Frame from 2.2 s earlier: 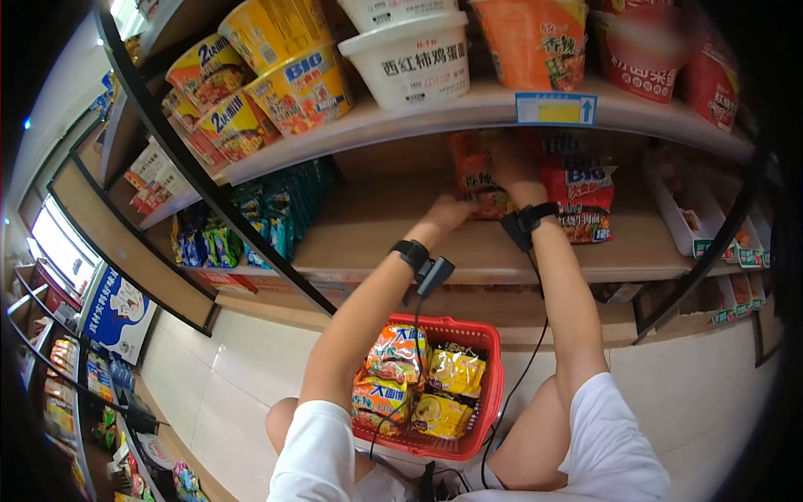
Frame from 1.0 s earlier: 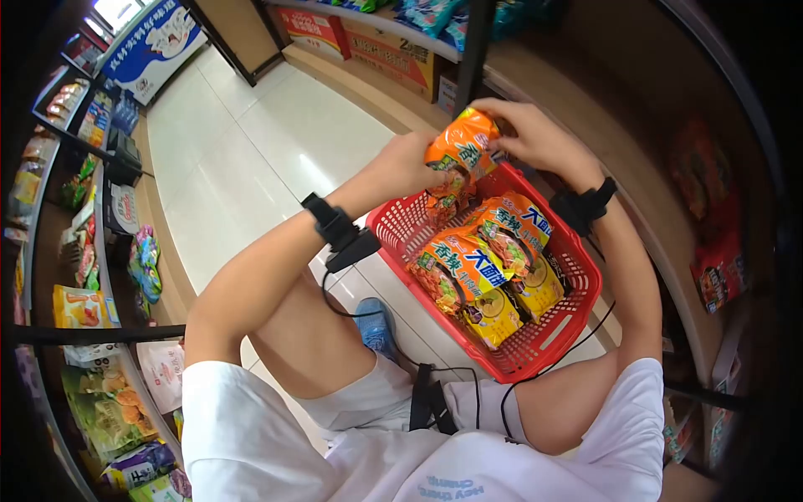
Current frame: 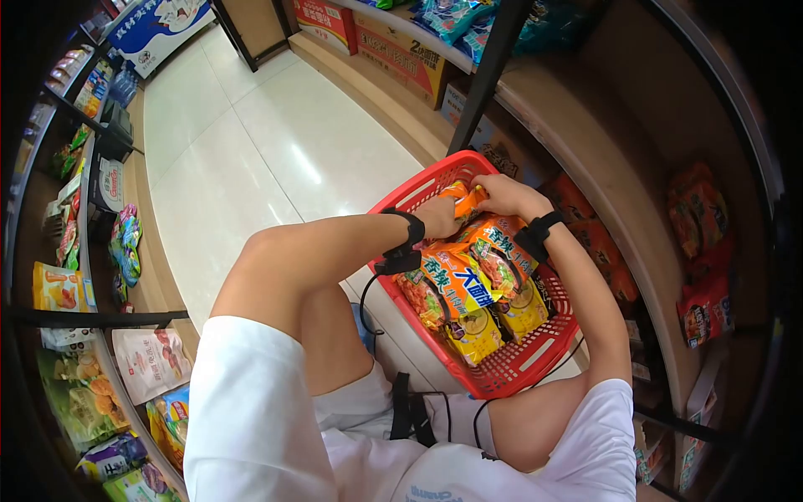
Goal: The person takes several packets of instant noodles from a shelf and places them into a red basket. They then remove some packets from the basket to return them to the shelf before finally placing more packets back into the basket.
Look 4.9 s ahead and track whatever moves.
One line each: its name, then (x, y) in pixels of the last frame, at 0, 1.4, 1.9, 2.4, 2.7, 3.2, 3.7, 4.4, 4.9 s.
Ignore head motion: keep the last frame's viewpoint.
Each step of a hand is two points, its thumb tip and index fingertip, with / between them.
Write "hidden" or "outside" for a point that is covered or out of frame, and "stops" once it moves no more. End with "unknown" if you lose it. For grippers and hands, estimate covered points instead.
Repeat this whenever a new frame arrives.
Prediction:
orange instant noodle packet: (463, 201) (462, 211) (457, 209) (460, 217) stops
orange instant noodle packet: (696, 211) (696, 211) (696, 211) (696, 211) (696, 211) (698, 199) (697, 201) (667, 193) (460, 175)
left hand: (456, 226)/(448, 213) (456, 227)/(442, 214) (433, 240)/(422, 225) (575, 222)/(562, 220) (700, 215)/(687, 211) (708, 200)/(705, 190) (698, 214)/(698, 212) (692, 185)/(688, 165) (486, 159)/(480, 130)
right hand: (480, 209)/(475, 185) (487, 206)/(474, 198) (490, 222)/(485, 218) (584, 187)/(571, 179) (690, 187)/(681, 174) (707, 210)/(716, 207) (708, 210)/(729, 210) (703, 187)/(717, 160) (514, 161)/(502, 121)

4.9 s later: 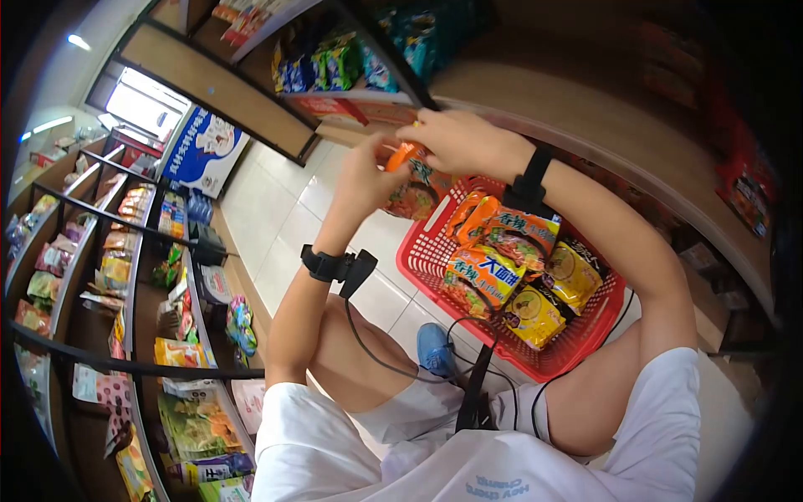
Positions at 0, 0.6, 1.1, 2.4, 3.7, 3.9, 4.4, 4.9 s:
orange instant noodle packet: (414, 186) (427, 240) (454, 216) (460, 183) hidden hidden (473, 204) (473, 204)
orange instant noodle packet: (673, 63) (673, 63) (673, 63) (673, 63) (671, 59) (674, 58) (641, 51) (443, 92)
left hand: (408, 167)/(397, 150) (422, 234)/(416, 216) (436, 251)/(432, 230) (450, 178)/(447, 165) (648, 42)/(648, 39) (666, 56)/(669, 52) (636, 55)/(631, 49) (429, 84)/(417, 72)
right hand: (430, 156)/(404, 136) (434, 221)/(426, 214) (447, 234)/(444, 229) (481, 166)/(480, 161) (671, 59)/(682, 55) (677, 64)/(679, 62) (651, 47)/(648, 41) (486, 100)/(490, 111)

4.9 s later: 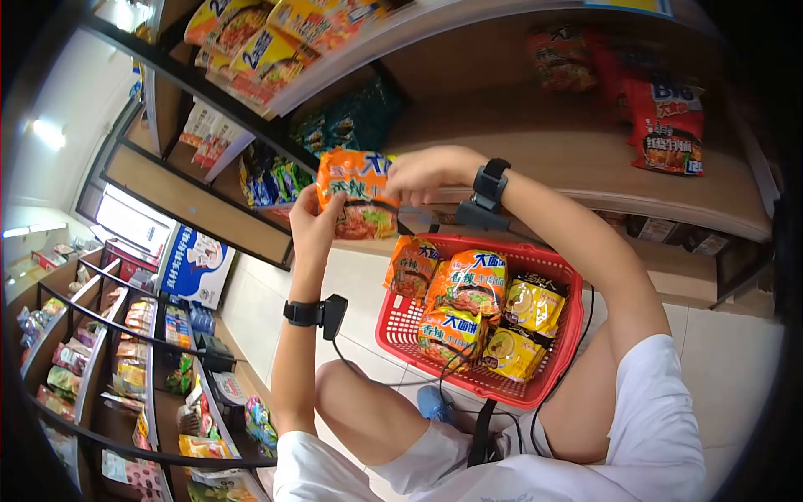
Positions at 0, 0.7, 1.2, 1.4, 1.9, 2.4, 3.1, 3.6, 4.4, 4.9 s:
orange instant noodle packet: (360, 195) (420, 261) (422, 282) (423, 275) (423, 275) (423, 275) (423, 275) (423, 275) (423, 275) hidden
orange instant noodle packet: (562, 60) (562, 60) (562, 60) (562, 60) (562, 60) (554, 50) (546, 59) (492, 56) (389, 228) (405, 273)
left hand: (343, 195)/(334, 187) (405, 256)/(398, 247) (407, 242)/(395, 228) (402, 215)/(391, 205) (444, 136)/(452, 131) (516, 40)/(527, 51) (533, 67)/(538, 64) (504, 51)/(496, 54) (361, 229)/(363, 230) (386, 266)/(383, 265)
right hand: (384, 195)/(398, 198) (410, 262)/(412, 259) (417, 256)/(417, 253) (384, 221)/(382, 219) (455, 109)/(461, 102) (551, 56)/(554, 51) (559, 58)/(560, 64) (503, 64)/(502, 63) (387, 232)/(391, 221) (404, 269)/(408, 257)

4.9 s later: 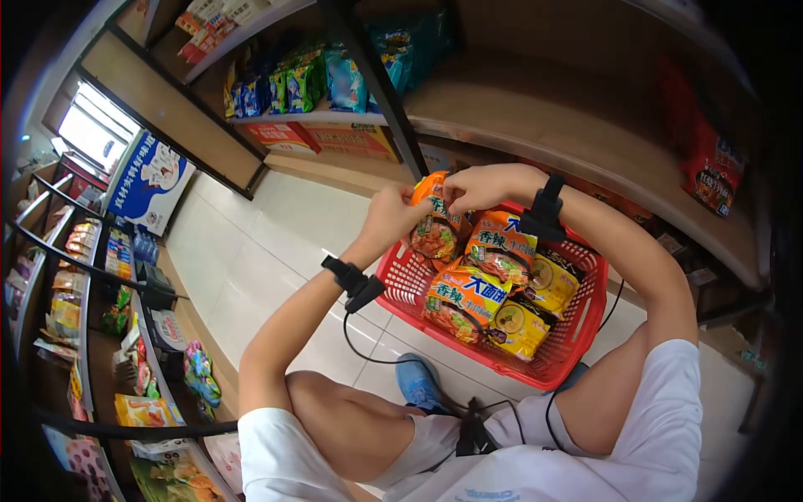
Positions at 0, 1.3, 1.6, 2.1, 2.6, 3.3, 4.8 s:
orange instant noodle packet: (437, 220) (445, 220) stops
left hand: (429, 205)/(417, 204) (459, 209)/(445, 206) (461, 209)/(447, 201) (469, 224)/(451, 177) (467, 222)/(449, 178) stops
right hand: (452, 213)/(450, 202) (477, 208)/(478, 206) (477, 209)/(475, 206) (500, 198)/(495, 193) (505, 209)/(502, 194) (501, 206)/(509, 194) (500, 203)/(505, 184)

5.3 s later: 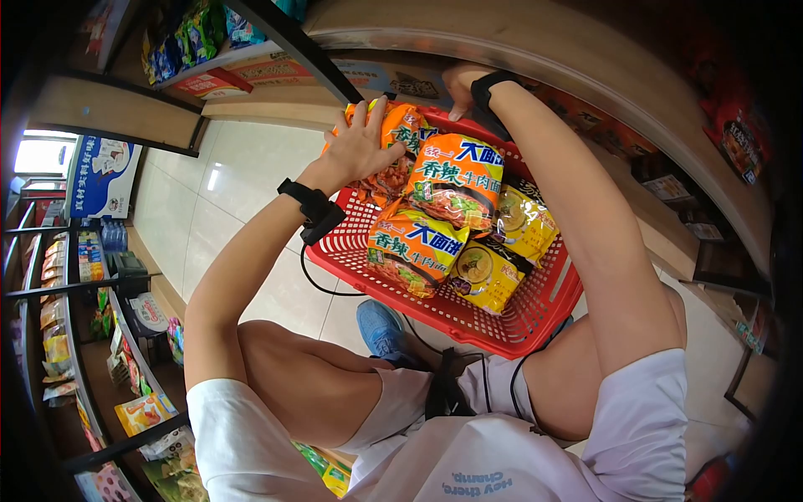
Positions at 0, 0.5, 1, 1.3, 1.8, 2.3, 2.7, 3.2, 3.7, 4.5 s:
orange instant noodle packet: (389, 143) (381, 133) (382, 140) (350, 145) stops
red BIG noodle packet: (738, 136) (738, 136) (738, 136) (738, 136) (738, 136) (738, 136) (738, 136) (746, 130) (742, 135) (546, 215)
left hand: (401, 148)/(380, 98) (399, 150)/(389, 97) (414, 153)/(384, 99) (479, 164)/(477, 145) (759, 277)/(745, 276) unknown
right hand: (453, 123)/(463, 98) (445, 126)/(456, 101) (429, 128)/(444, 109) (421, 127)/(439, 112) (413, 100)/(440, 91) (648, 108)/(654, 116) (740, 178)/(743, 187) unknown

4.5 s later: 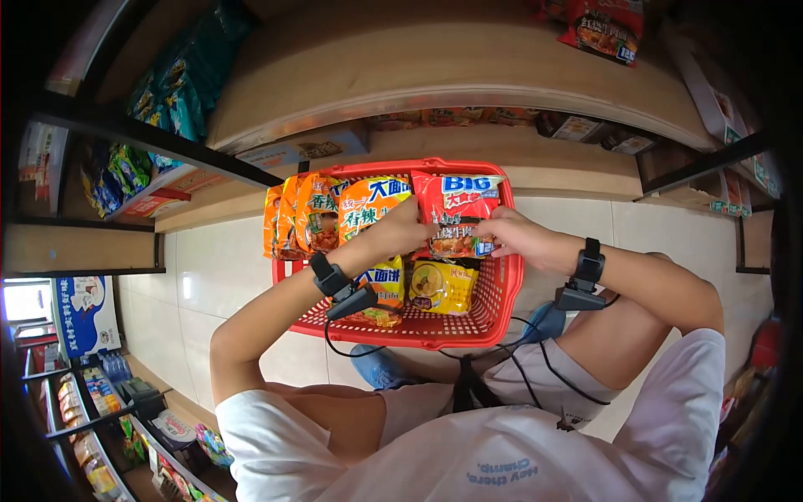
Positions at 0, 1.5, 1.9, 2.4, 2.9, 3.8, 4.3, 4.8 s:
red BIG noodle packet: (457, 215) (474, 238) stops
red BIG noodle packet: (602, 28) (608, 15) (588, 14) (507, 25) (463, 199) (452, 205) (445, 201) (468, 204)
left hand: (443, 228)/(435, 207) (622, 21)/(603, 16) (607, 15)/outside (509, 52)/(449, 26) (448, 221)/(453, 213) (448, 191)/(447, 194) (448, 186)/(454, 192) outside
right hand: (470, 229)/(478, 227) (645, 32)/(644, 31) (622, 35)/(621, 27) (562, 85)/(581, 33) (493, 239)/(497, 196) (485, 204)/(485, 199) (475, 196)/(481, 203) outside/(599, 4)

